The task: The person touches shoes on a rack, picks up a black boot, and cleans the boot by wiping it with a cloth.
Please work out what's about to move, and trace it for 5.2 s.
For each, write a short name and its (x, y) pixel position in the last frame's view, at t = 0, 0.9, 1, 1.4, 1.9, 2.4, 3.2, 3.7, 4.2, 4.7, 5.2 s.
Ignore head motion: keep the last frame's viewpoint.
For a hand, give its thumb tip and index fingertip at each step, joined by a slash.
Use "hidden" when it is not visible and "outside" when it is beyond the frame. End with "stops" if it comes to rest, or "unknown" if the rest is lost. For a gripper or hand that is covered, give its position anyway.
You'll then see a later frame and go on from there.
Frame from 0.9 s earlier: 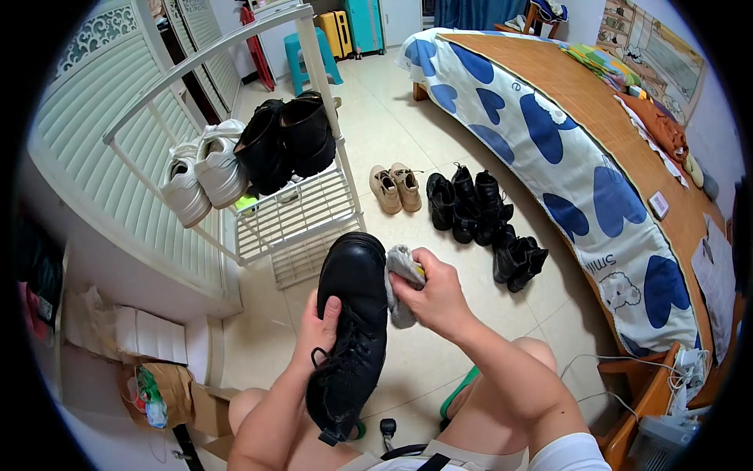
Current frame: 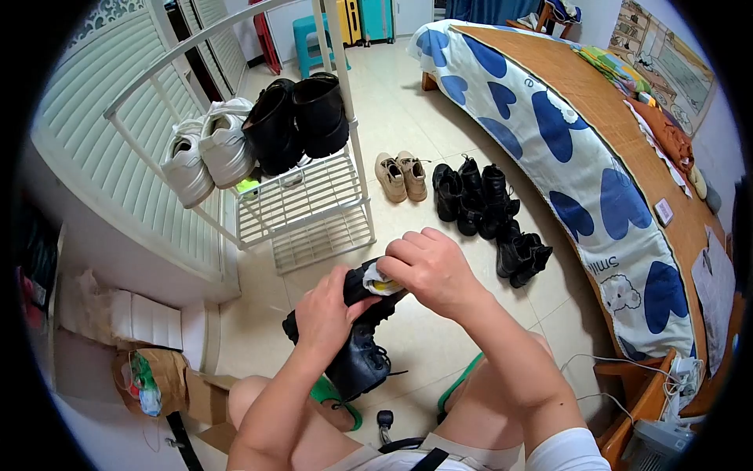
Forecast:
black lace-up boot: (355, 333) (367, 322) (366, 320) (368, 313) (368, 307) (353, 304) (351, 309) (350, 312) (359, 300) (371, 320) (371, 315)
grey cloth with yellow patch: (381, 279) (423, 268) (429, 264) (427, 264) (430, 240) (377, 277) (387, 250) (375, 252) (420, 249) (361, 251) (358, 248)
left hand: (375, 298)/(348, 271) (373, 303)/(346, 281) (368, 299)/(342, 278) (358, 288)/(341, 270) (355, 281)/(341, 268) (328, 266)/(336, 260) (327, 262)/(348, 259) (328, 268)/(355, 267) (343, 273)/(334, 261) (365, 295)/(355, 267) (364, 293)/(348, 269)
right hand: (397, 274)/(391, 267) (431, 268)/(428, 254) (432, 267)/(431, 249) (423, 260)/(433, 248) (426, 241)/(433, 220) (380, 299)/(371, 266) (400, 273)/(385, 230) (389, 267)/(375, 236) (418, 245)/(422, 221) (364, 286)/(342, 269) (381, 268)/(361, 244)

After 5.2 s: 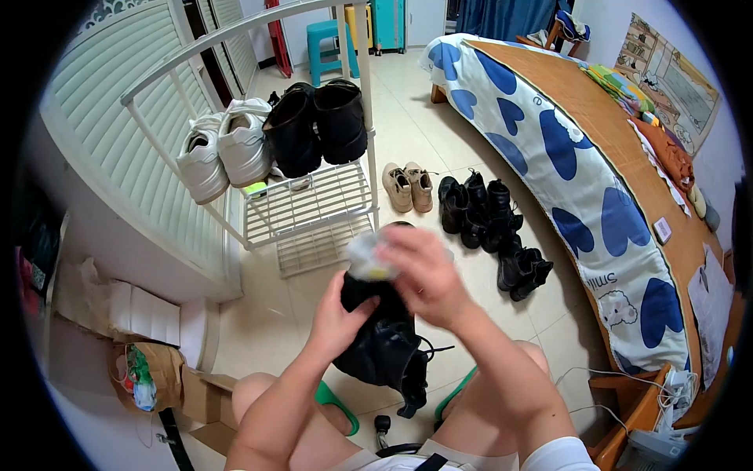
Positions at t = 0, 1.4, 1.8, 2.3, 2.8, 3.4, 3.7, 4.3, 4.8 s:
black lace-up boot: (381, 320) (379, 312) (393, 308) (403, 311) (402, 288) (395, 298) (390, 305) (391, 301) (376, 274)
grey cloth with yellow patch: (376, 254) (441, 265) (431, 278) (451, 285) (465, 268) (425, 235) (412, 256) (413, 246) (443, 241)
left hand: (376, 298)/(360, 275) (368, 304)/(350, 270) (380, 313)/(368, 278) (390, 337)/(364, 261) (345, 286)/(356, 272) (355, 287)/(348, 270) (350, 289)/(341, 272) (347, 282)/(349, 274) (319, 273)/(340, 262)
right hand: (397, 275)/(381, 251) (444, 224)/(432, 244) (415, 250)/(418, 251) (453, 225)/(438, 237) (487, 206)/(459, 213) (440, 247)/(435, 224) (394, 287)/(384, 274) (406, 264)/(397, 249) (459, 241)/(446, 230)

